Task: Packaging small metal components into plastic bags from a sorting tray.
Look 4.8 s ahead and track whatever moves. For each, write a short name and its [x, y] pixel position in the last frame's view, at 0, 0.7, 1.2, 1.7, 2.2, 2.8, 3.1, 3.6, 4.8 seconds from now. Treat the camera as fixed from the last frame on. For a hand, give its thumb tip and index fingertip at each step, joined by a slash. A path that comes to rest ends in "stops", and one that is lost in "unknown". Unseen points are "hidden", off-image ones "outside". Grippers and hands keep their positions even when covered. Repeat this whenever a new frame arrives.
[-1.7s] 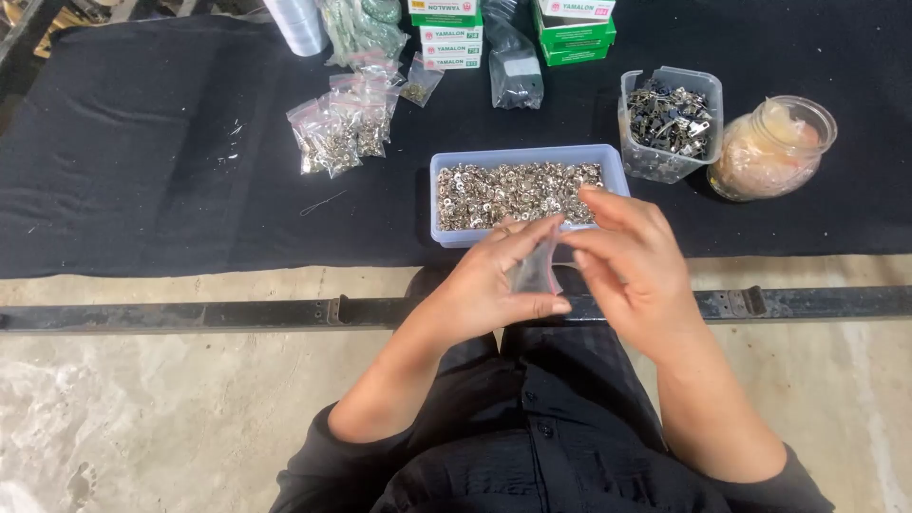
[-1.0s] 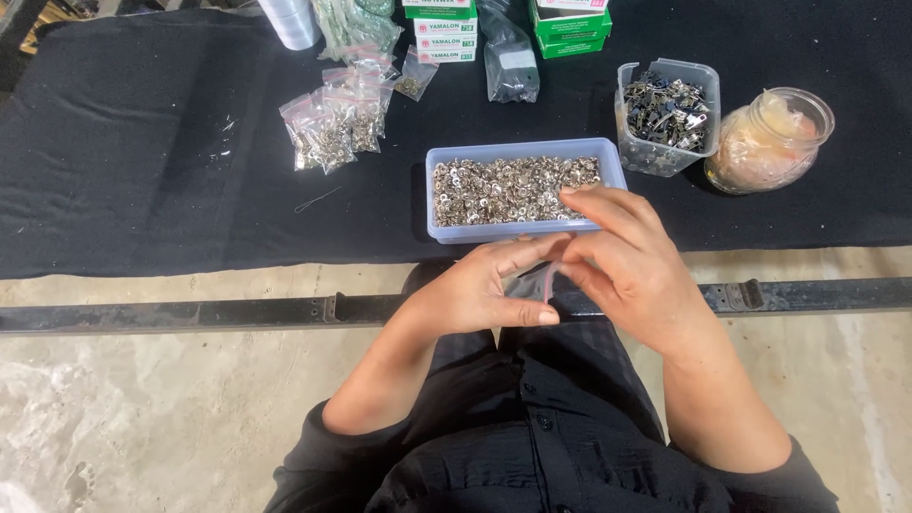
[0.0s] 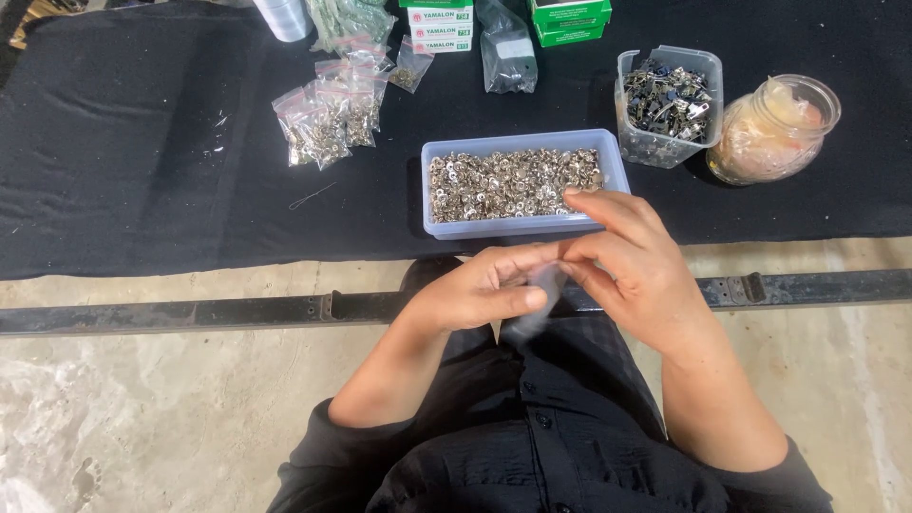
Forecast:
small clear zip bag with red seal: [533, 306] [540, 280] [554, 232] [550, 239] [529, 225] [521, 299] [530, 263] [515, 286] [524, 300]
left hand: [550, 301]/[585, 243] [537, 280]/[531, 279] [548, 256]/[534, 255] [529, 246]/[521, 259] [520, 248]/[518, 257] [532, 292]/[569, 251] [541, 285]/[562, 239] [540, 256]/[565, 252] [549, 337]/[577, 287]
right hand: [562, 256]/[568, 256] [549, 258]/[547, 258] [545, 249]/[559, 244] [558, 238]/[572, 254] [555, 241]/[539, 242] [546, 270]/[542, 263] [544, 268]/[538, 265] [556, 263]/[551, 260] [533, 346]/[558, 337]

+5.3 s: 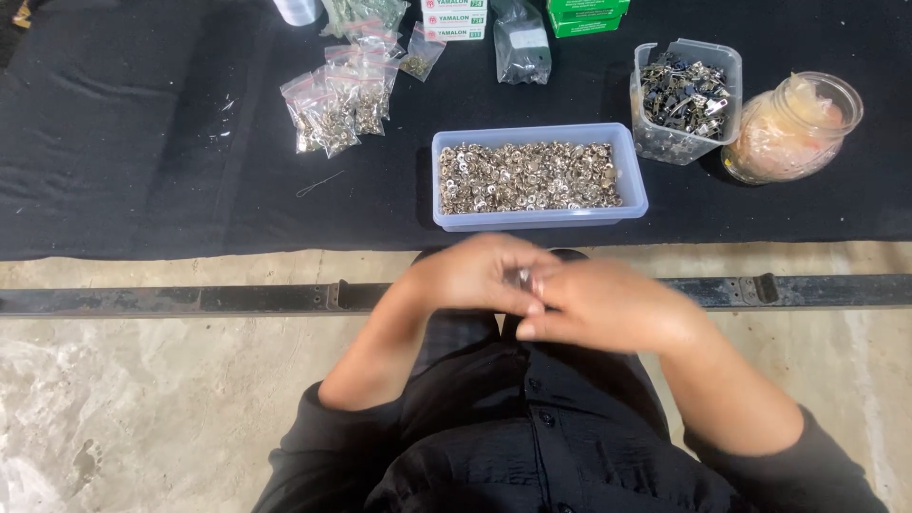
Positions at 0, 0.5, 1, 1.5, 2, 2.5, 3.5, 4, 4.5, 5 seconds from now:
small clear zip bag with red seal: [522, 278] [466, 140] [493, 146] [510, 164] [512, 163] [489, 127] [513, 128] [518, 131] stops
handful of silver metal fasteners: hidden hidden [548, 179] [574, 160] [549, 134] [546, 108] [565, 93] [557, 91] [550, 106] [545, 109]
left hand: [543, 322]/[568, 280] [462, 106]/[463, 89] [520, 166]/[496, 121] [534, 187]/[518, 140] [534, 180]/[515, 143] [508, 129]/[492, 105] [535, 136]/[512, 109] [536, 139]/[520, 114] stops
right hand: [522, 329]/[552, 324] [523, 177]/[515, 145] [542, 199]/[535, 180] [557, 142]/[557, 143] [544, 124]/[531, 116] [544, 97]/[540, 83] [580, 67]/[576, 54] [577, 55]/[572, 51] [563, 59]/[562, 56] [573, 53]/[545, 63]

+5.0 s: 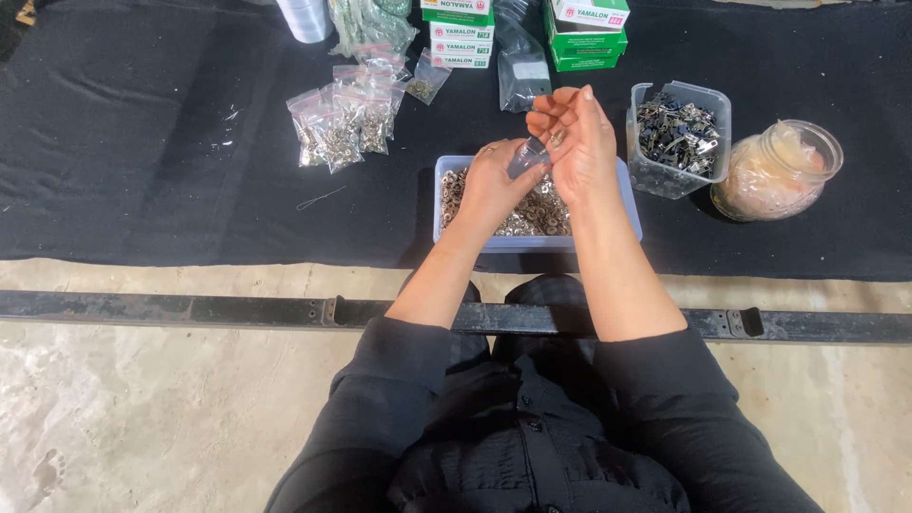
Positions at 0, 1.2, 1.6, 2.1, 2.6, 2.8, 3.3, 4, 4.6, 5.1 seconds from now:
small clear zip bag with red seal: [527, 158] [523, 155] [520, 154] [528, 161] [533, 166] [533, 168] [534, 167] [507, 144] [515, 149] [525, 159]
handful of silver metal fasteners: hidden [574, 200] [574, 183] [590, 136] [569, 145] [569, 142] hidden hidden hidden hidden
left hand: [543, 169]/[534, 145] [546, 162]/[527, 142] [541, 158]/[522, 136] [548, 172]/[532, 143] [549, 180]/[538, 150] [551, 179]/[541, 152] [552, 179]/[540, 150] [529, 148]/[508, 126] [540, 161]/[514, 131] [546, 171]/[528, 140]
right hand: [586, 90]/[557, 97] [566, 217]/[557, 204] [580, 182]/[578, 171] [601, 114]/[597, 111] [593, 105]/[587, 106] [606, 102]/[588, 117] [604, 99]/[577, 117] [548, 211]/[551, 192] [560, 203]/[550, 197] [568, 189]/[567, 177]

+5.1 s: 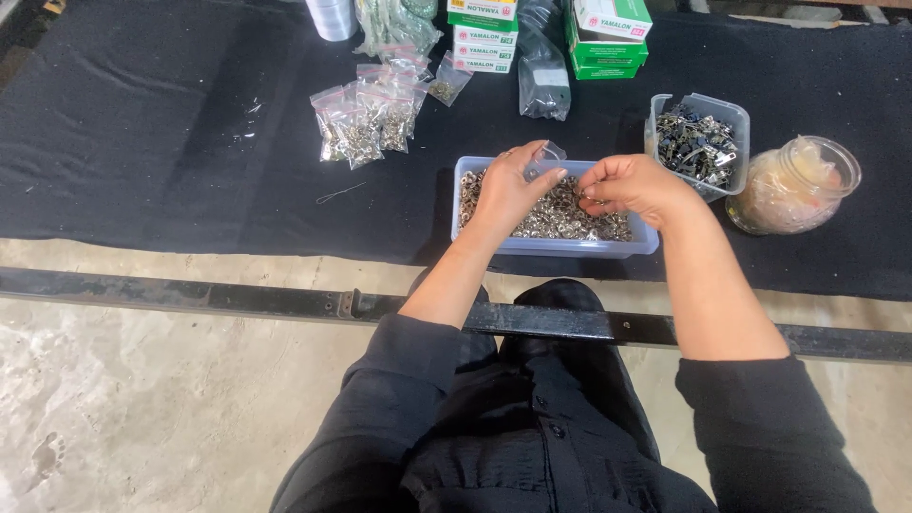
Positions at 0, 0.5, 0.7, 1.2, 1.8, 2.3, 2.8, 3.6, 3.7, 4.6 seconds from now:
small clear zip bag with red seal: [543, 162] [546, 165] [549, 165] [546, 165] [543, 167] [530, 153] [524, 156] [546, 171] [549, 171] [555, 177]
pinch of silver metal fasteners: [589, 197] [598, 155] [584, 147] [569, 145] hidden hidden hidden hidden hidden hidden
pinch of silver metal fasteners: hidden hidden hidden hidden hidden hidden hidden [593, 213] [596, 209] [570, 162]
left hand: [563, 175]/[546, 145] [565, 178]/[548, 147] [566, 182]/[551, 148] [572, 179]/[551, 147] [571, 180]/[548, 149] [551, 156]/[535, 134] [508, 132]/[521, 119] [565, 180]/[553, 148] [567, 184]/[556, 151] [576, 194]/[561, 159]
right hand: [583, 194]/[583, 183] [598, 161]/[589, 144] [581, 157]/[570, 140] [576, 161]/[555, 150] [563, 156]/[546, 149] [585, 201]/[576, 191] [576, 227]/[568, 219] [588, 211]/[582, 195] [593, 204]/[588, 188] [576, 167]/[565, 154]

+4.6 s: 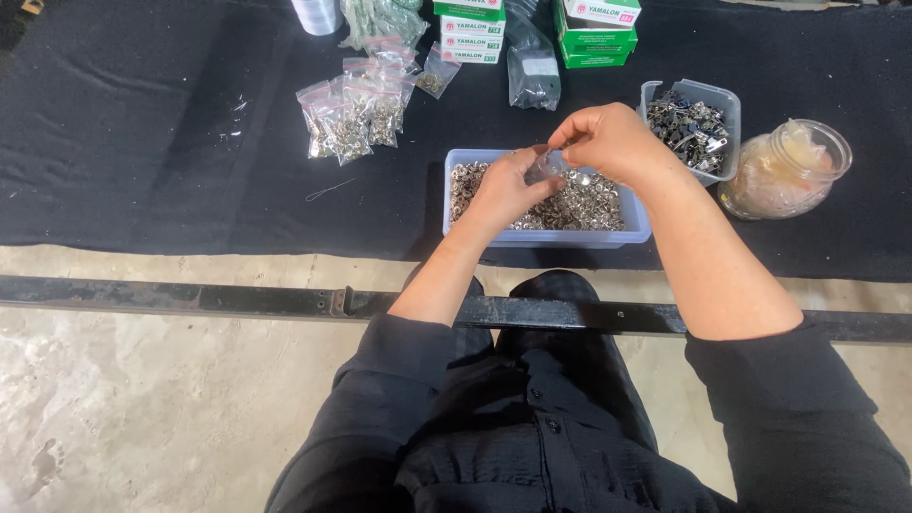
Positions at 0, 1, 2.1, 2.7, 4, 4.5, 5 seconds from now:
small clear zip bag with red seal: [546, 168] [516, 148] [541, 163] [534, 164] [564, 245] [576, 280] [433, 267]
pinch of silver metal fasteners: hidden [555, 203] [558, 146] hidden hidden hidden hidden
left hand: [567, 184]/[551, 149] [536, 148]/[520, 128] [564, 178]/[550, 144] [562, 177]/[547, 145] [588, 259]/[595, 237] [589, 293]/[594, 263] [434, 244]/[448, 238]
right hand: [566, 157]/[554, 144] [555, 217]/[545, 192] [562, 157]/[557, 135] [574, 144]/[546, 138] [617, 224]/[607, 171] [600, 267]/[601, 273] [587, 255]/[589, 240]

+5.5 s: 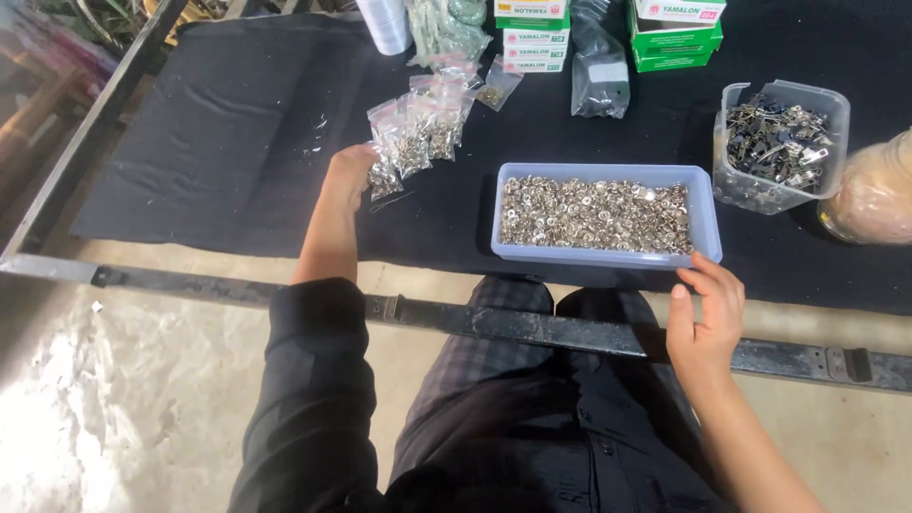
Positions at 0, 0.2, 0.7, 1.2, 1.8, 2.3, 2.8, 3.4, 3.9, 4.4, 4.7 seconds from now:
small clear zip bag with red seal: [382, 174] [384, 159] [381, 150] stops
small clear zip bag: hidden hidden hidden outside outside [656, 191] [614, 226] [603, 242] [598, 245] [594, 253] [582, 257]
left hand: [376, 156]/[380, 149] [380, 141]/[382, 132] [387, 139]/[336, 121] [424, 145]/[365, 110] [551, 184]/[525, 121] [618, 233]/[618, 229] [620, 234]/[614, 238] [595, 247]/[590, 258] [596, 233]/[593, 240] [596, 278]/[620, 220] [603, 284]/[605, 273]
right hand: [682, 288]/[682, 273] [684, 292]/[680, 282] [686, 295]/[685, 287] outside outside [693, 187]/[691, 197] [612, 239]/[613, 229] [629, 234]/[629, 227] [616, 263]/[613, 256] [601, 273]/[606, 272] [585, 272]/[588, 259]

